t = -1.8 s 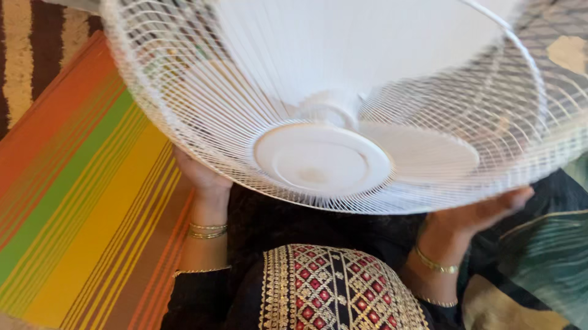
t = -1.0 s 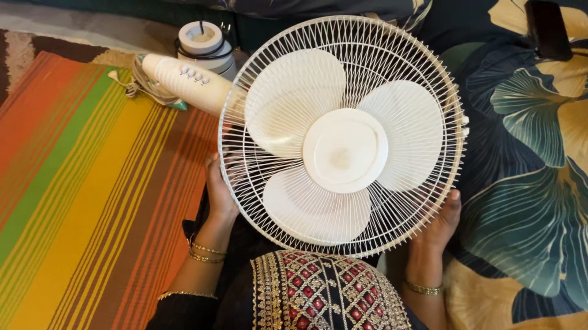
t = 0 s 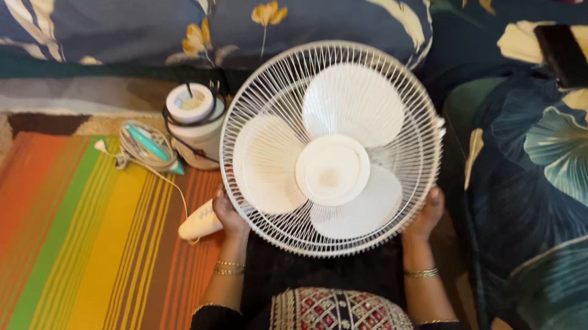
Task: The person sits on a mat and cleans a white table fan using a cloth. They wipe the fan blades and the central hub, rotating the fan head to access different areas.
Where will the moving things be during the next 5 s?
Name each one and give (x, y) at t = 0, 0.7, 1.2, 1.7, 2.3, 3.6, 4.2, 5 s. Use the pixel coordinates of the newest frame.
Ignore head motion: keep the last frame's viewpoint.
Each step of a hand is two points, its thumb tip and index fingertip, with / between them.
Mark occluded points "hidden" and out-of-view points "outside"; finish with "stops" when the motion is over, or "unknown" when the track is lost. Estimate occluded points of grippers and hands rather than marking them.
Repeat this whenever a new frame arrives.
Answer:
white table fan: (326, 154) (310, 131) stops
left hand: (216, 192)/(229, 175) (214, 155)/(228, 144) (229, 163)/(235, 153) (230, 168)/(234, 162) (230, 162)/(236, 156) (248, 166)/(235, 159) stops
right hand: (437, 193)/(419, 183) (405, 156)/(394, 153) (404, 157)/(395, 158) (399, 157)/(390, 159) (397, 155)/(388, 157) (404, 157)/(390, 154) (402, 157)/(387, 159) (440, 36)/(451, 28)

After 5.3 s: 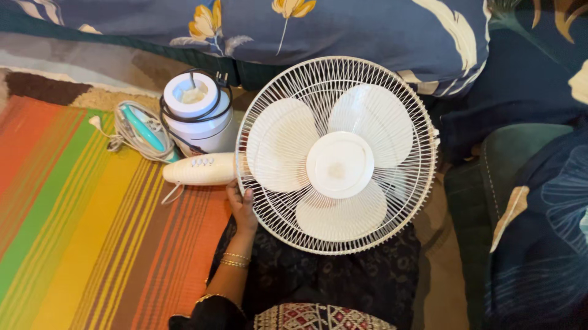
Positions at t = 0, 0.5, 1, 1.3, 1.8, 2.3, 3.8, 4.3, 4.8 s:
white table fan: (331, 159) (329, 162) (327, 158) (326, 157) (326, 157) (325, 160) (328, 150) (316, 150) (316, 149)
left hand: (249, 190)/(240, 177) (247, 191)/(242, 181) (242, 189)/(239, 179) (242, 191)/(240, 180) (242, 190)/(238, 180) (241, 190)/(239, 180) (293, 232)/(315, 220) (259, 233)/(298, 210) (257, 229)/(296, 214)
right hand: (473, 93)/(484, 87) (440, 130)/(444, 129) (426, 105)/(414, 118) (425, 105)/(416, 119) (432, 110)/(429, 122) (430, 131)/(433, 135) (395, 234)/(392, 219) (308, 205)/(307, 195) (307, 206)/(307, 196)

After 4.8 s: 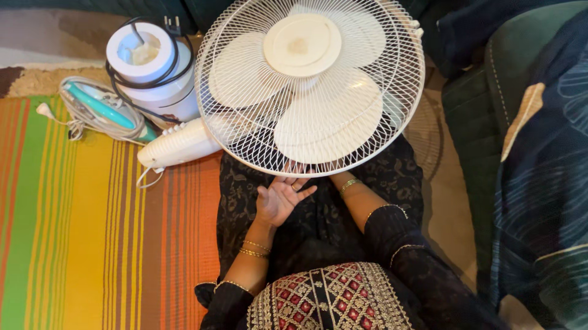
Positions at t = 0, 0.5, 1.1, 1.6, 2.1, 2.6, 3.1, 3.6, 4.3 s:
white table fan: (301, 84) (294, 80) (289, 82) (285, 81) (289, 83) (309, 91) (312, 108) (311, 103) (330, 110)
left hand: (259, 189)/(295, 163) (246, 187)/(282, 150) (315, 190)/(305, 187) (333, 206)/(330, 203) (325, 188)/(321, 178) (340, 164)/(330, 137) (344, 161)/(338, 135) (340, 179)/(339, 155) (254, 165)/(244, 144)
right hand: (304, 151)/(302, 141) (309, 167)/(307, 162) (318, 184)/(317, 182) (282, 116)/(302, 58) (294, 125)/(316, 68) (319, 183)/(327, 157) (332, 224)/(337, 202) (344, 207)/(350, 184) (358, 192)/(370, 202)

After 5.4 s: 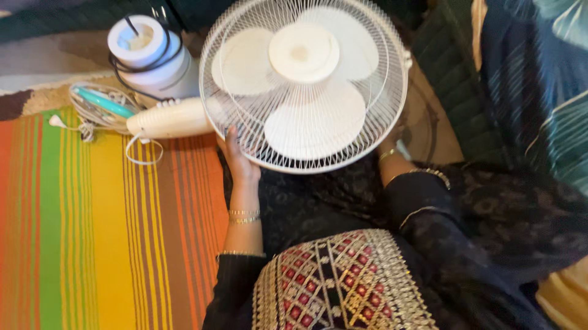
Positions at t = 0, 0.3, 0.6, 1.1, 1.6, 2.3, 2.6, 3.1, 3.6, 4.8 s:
white table fan: (300, 78) (301, 99) (298, 109) (305, 118) (304, 119) (296, 113) (294, 104) (290, 90) (291, 80) (304, 65)
stained white cloth: hidden hidden hidden (410, 62) (410, 46) (397, 33) (395, 32) (385, 30) (369, 17) outside
left hand: (233, 130)/(223, 120) (233, 154)/(220, 141) (229, 169)/(216, 149) (234, 182)/(240, 163) (234, 191)/(263, 169) (240, 192)/(268, 167) (244, 191)/(274, 166) (255, 195)/(276, 167) (289, 200)/(298, 174) (321, 184)/(326, 170)
right hand: (399, 104)/(395, 105) (359, 101)/(353, 101) (362, 86)/(350, 82) (424, 50)/(419, 53) (410, 43)/(406, 52) (396, 33)/(399, 38) (394, 29)/(397, 34) (387, 25)/(390, 29) (375, 10)/(377, 10) outside

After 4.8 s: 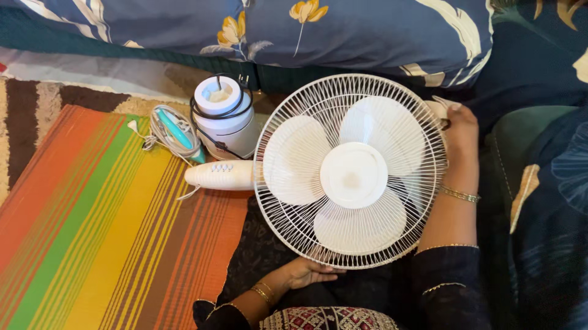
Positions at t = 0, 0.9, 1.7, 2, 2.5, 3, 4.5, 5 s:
white table fan: (345, 172) (318, 152) (318, 152) (318, 152) (316, 153) (316, 153) (318, 160) (322, 165)
stained white cloth: (437, 110) (446, 118) (329, 222) (327, 247) (411, 161) (376, 101) (365, 140) (351, 164)
left hand: (331, 267)/(340, 254) (340, 288)/(340, 281) (321, 211)/(323, 205) (328, 219)/(336, 216) (337, 219)/(344, 201) (339, 228)/(346, 208) (337, 230)/(345, 212) (335, 250)/(340, 251)
right hand: (448, 103)/(440, 104) (455, 131)/(459, 127) (344, 210)/(351, 203) (329, 238)/(330, 210) (426, 158)/(445, 146) (367, 100)/(381, 85) (334, 153)/(355, 130) (339, 188)/(338, 167)

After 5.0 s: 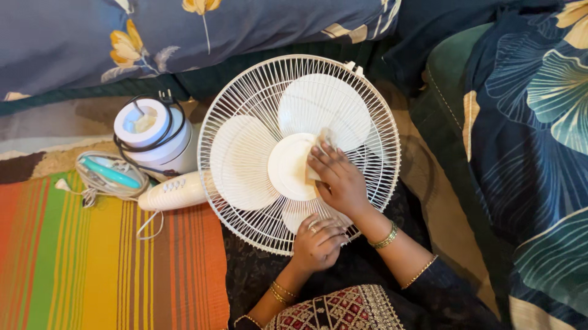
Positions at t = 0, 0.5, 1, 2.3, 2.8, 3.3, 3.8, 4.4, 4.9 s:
white table fan: (292, 159) (292, 147) stops
stained white cloth: (323, 149) (328, 201) (326, 216) (303, 189) (293, 178) (309, 182) (301, 174) (302, 189) (307, 184)
left hand: (338, 239)/(343, 239) (317, 227)/(312, 213) (308, 225)/(306, 216) (313, 213)/(283, 191) (313, 213)/(284, 178) (306, 218)/(291, 167) (317, 227)/(315, 199) (289, 214)/(292, 199) (290, 173)/(276, 176)
right hand: (319, 178)/(311, 158) (354, 183)/(344, 170) (342, 204)/(335, 181) (340, 184)/(347, 174) (305, 206)/(301, 175) (343, 206)/(339, 188) (329, 207)/(323, 200) (329, 199)/(325, 197) (327, 182)/(336, 185)

